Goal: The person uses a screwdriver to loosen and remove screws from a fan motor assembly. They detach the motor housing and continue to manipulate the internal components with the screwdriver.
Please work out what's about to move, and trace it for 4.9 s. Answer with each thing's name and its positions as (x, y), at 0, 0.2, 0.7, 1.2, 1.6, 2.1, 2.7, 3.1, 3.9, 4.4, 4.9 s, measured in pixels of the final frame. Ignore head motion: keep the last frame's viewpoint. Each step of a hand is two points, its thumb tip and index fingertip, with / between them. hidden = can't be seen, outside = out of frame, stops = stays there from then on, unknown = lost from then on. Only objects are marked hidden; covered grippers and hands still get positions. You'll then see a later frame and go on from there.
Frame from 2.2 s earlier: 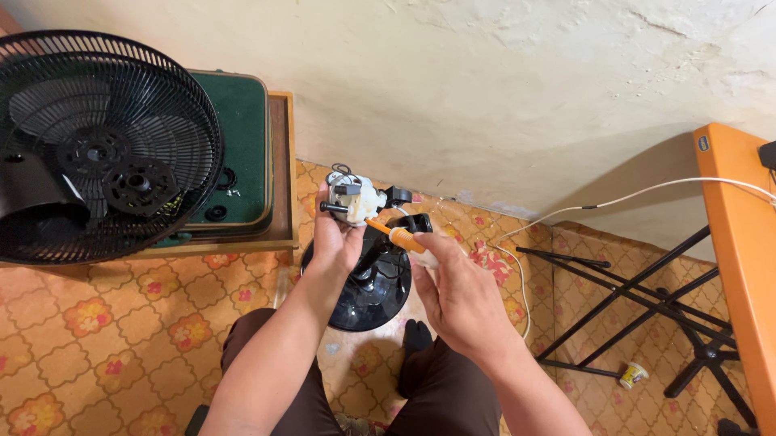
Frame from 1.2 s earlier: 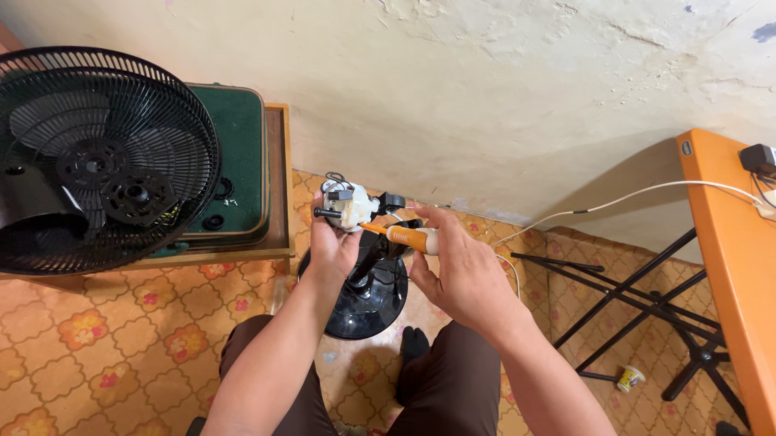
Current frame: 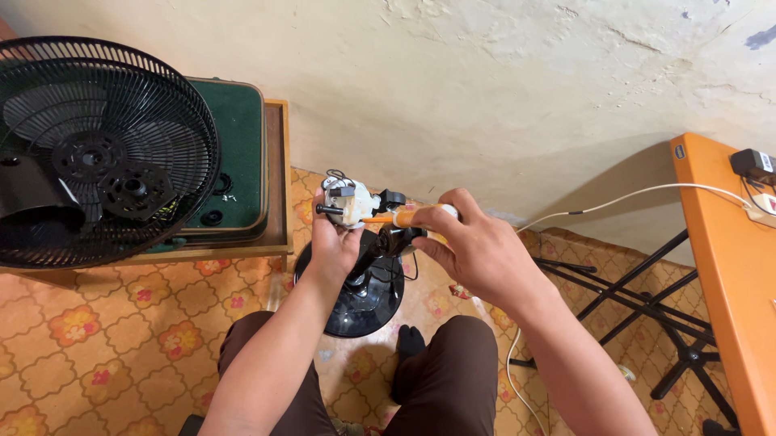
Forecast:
orange and white screwdriver: (404, 218) (402, 217) (401, 237) (407, 254) (403, 246) (401, 249) (401, 251) (402, 249) (399, 249) (403, 253) (403, 255)
right hand: (418, 243)/(421, 221) (420, 231)/(415, 199) (409, 259)/(411, 236) (414, 282)/(430, 256) (417, 271)/(422, 244) (417, 276)/(417, 255) (411, 276)/(421, 246) (408, 272)/(426, 248) (406, 275)/(424, 243) (415, 272)/(435, 249) (417, 272)/(433, 257)

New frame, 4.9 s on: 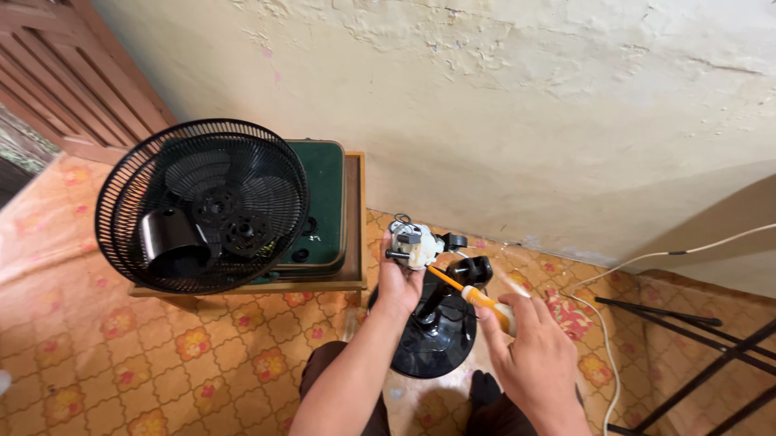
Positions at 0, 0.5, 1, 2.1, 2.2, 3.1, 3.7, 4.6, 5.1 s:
orange and white screwdriver: (473, 296) (464, 299) (453, 295) (470, 290) (472, 292) (474, 297) stops
right hand: (487, 313)/(504, 299) (472, 328)/(482, 296) (457, 326)/(473, 300) (481, 314)/(499, 277) (484, 315)/(504, 275) (485, 321)/(495, 293) (485, 331)/(492, 306) (489, 324)/(473, 310) (484, 324)/(489, 306)

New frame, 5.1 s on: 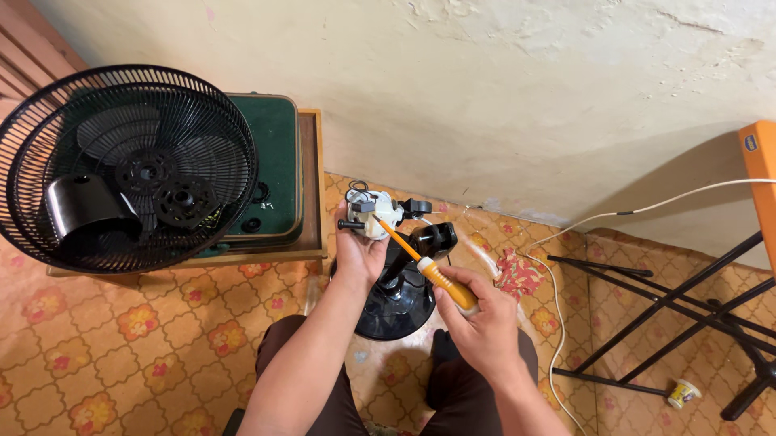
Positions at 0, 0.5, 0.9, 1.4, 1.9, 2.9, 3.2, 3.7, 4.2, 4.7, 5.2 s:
orange and white screwdriver: (429, 269) (402, 251) (399, 253) (400, 244) (396, 245) (392, 254) (395, 257) (406, 241) (407, 242) (406, 257) (413, 259)
right hand: (441, 292)/(446, 273) (409, 271)/(413, 248) (406, 271)/(412, 250) (406, 246)/(419, 237) (400, 265)/(415, 259) (392, 280)/(417, 256) (390, 291)/(421, 259) (424, 273)/(414, 250) (430, 268)/(440, 233) (421, 291)/(433, 258) (429, 296)/(446, 264)

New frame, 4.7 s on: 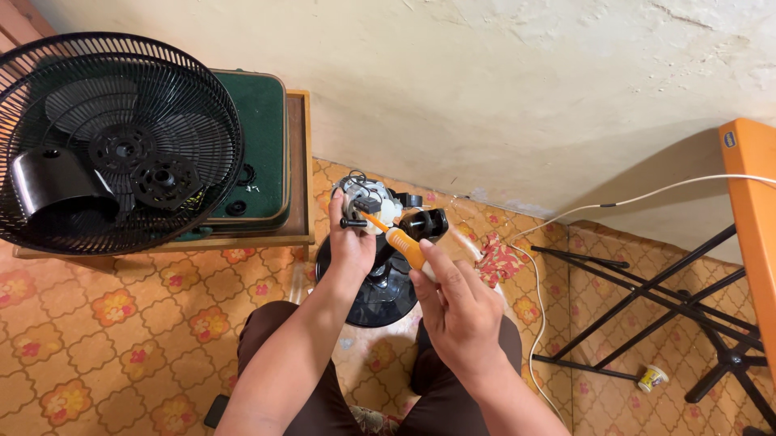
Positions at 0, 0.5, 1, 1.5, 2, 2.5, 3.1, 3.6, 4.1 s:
orange and white screwdriver: (399, 240) (406, 242) (404, 244) (403, 237) (398, 234) (395, 232) (392, 229) (393, 223) (394, 221)
right hand: (413, 274)/(427, 240) (421, 279)/(439, 247) (415, 284)/(417, 258) (415, 260)/(423, 237) (406, 253)/(426, 225) (405, 268)/(404, 246) (410, 263)/(404, 241) (400, 248)/(416, 218) (406, 252)/(406, 224)

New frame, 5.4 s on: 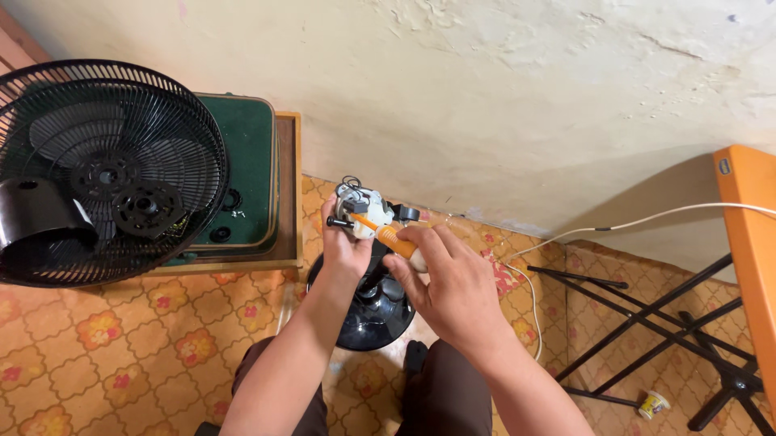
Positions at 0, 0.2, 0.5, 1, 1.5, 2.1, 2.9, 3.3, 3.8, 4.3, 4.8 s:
orange and white screwdriver: (388, 236) (392, 243) (394, 249) (397, 252) (398, 255) (395, 262) (385, 276) (390, 275) (390, 279) stops
white and silver fan motor assembly: (363, 212) (361, 213) (358, 213) (360, 214) (361, 220) (360, 219) (355, 222) (356, 223) (357, 225) stops
left hand: (329, 199)/(351, 192) (328, 199)/(350, 195) (324, 201)/(345, 195) (327, 202)/(347, 196) (327, 206)/(349, 200) (326, 209)/(347, 202) (320, 213)/(342, 204) (321, 213)/(345, 206) (323, 213)/(345, 207) (319, 219)/(342, 212) (320, 222)/(342, 215)
right hand: (388, 258)/(404, 234) (396, 261)/(410, 241) (400, 264)/(420, 237) (402, 270)/(406, 243) (401, 268)/(425, 240) (399, 270)/(412, 247) (397, 302)/(406, 264) (400, 301)/(414, 264) (394, 308)/(416, 269) (390, 317)/(416, 282) (401, 301)/(421, 279)

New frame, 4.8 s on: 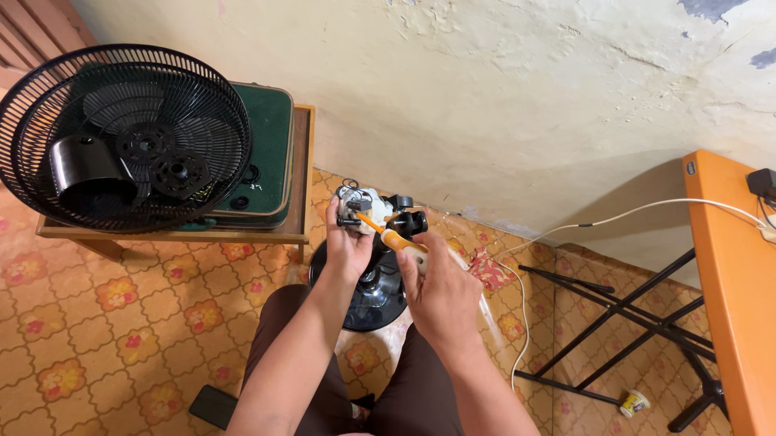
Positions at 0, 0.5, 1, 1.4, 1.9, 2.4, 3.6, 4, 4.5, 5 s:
right hand: (401, 255)/(420, 237) (406, 253)/(424, 232) (400, 250)/(426, 235) (403, 259)/(416, 235) (390, 265)/(412, 231) (415, 266)/(409, 236) (398, 258)/(409, 238) (400, 264)/(408, 243) stops

